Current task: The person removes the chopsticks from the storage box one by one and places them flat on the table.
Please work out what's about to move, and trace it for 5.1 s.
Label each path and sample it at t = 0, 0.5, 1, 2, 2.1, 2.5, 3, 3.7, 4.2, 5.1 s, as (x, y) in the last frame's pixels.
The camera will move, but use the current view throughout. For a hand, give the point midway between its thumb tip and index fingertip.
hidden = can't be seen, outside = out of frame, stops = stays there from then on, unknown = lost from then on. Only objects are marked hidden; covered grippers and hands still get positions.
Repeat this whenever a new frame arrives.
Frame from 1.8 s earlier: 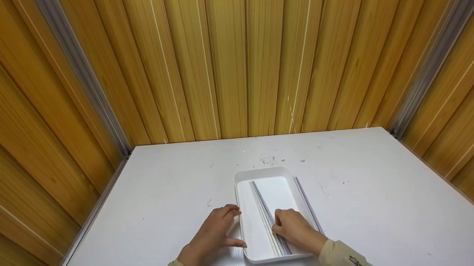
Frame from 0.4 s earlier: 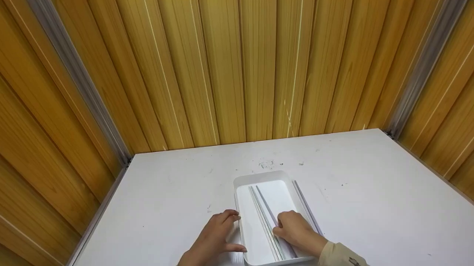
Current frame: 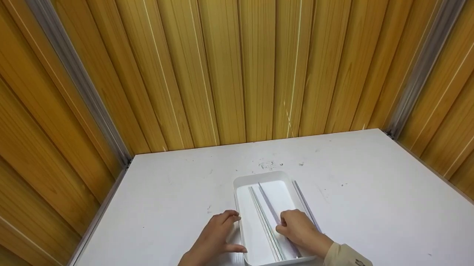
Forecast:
lavender chopstick: (278, 219) (283, 216) (291, 212) (303, 210) (305, 209) (313, 209) (317, 211) (320, 216) stops
right hand: (287, 232) (291, 229) (301, 225) (313, 223) (315, 222) (322, 223) (327, 225) (328, 228) stops

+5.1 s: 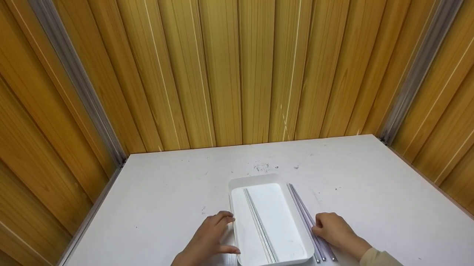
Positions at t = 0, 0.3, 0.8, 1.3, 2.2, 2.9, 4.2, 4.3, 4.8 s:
right hand: (321, 233) (321, 233) (321, 233) (322, 233) (322, 229) (316, 221) (298, 219) (296, 220) (285, 224)

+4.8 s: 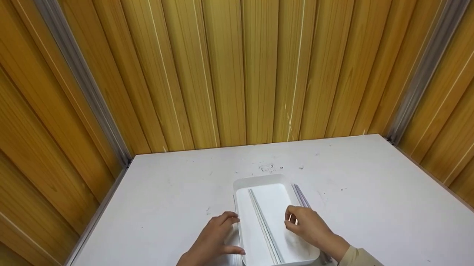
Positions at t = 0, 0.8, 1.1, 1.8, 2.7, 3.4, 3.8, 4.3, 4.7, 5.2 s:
right hand: (290, 225) (282, 234) (281, 237) stops

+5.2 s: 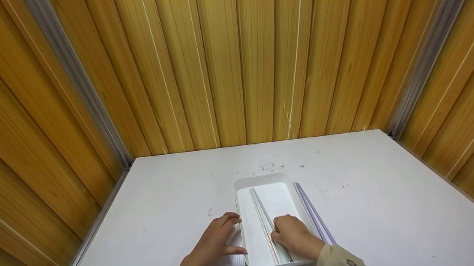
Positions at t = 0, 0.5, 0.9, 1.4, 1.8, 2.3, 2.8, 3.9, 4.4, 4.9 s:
pale green chopstick: (272, 224) (275, 223) (276, 223) (280, 222) (285, 220) (291, 216) (294, 214) (310, 211) (317, 212) (322, 218)
right hand: (281, 238) (284, 237) (285, 235) (289, 232) (292, 230) (299, 226) (302, 224) (317, 223) (326, 225) (332, 229)

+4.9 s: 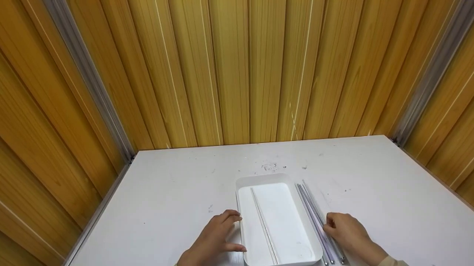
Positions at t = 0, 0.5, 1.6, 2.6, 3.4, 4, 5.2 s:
right hand: (332, 233) (333, 235) (336, 236) (334, 232) (306, 219) (286, 225) (277, 247)

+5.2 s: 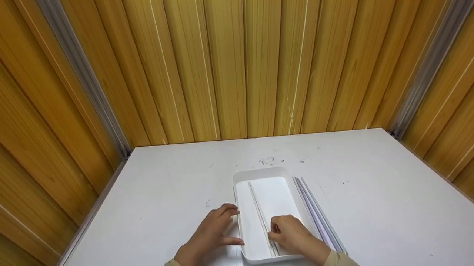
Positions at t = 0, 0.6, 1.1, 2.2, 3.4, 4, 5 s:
cream white chopstick: (264, 219) (265, 218) (265, 218) (268, 217) (282, 207) (290, 203) (306, 203)
right hand: (275, 239) (276, 239) (275, 238) (277, 237) (294, 225) (302, 220) (316, 219)

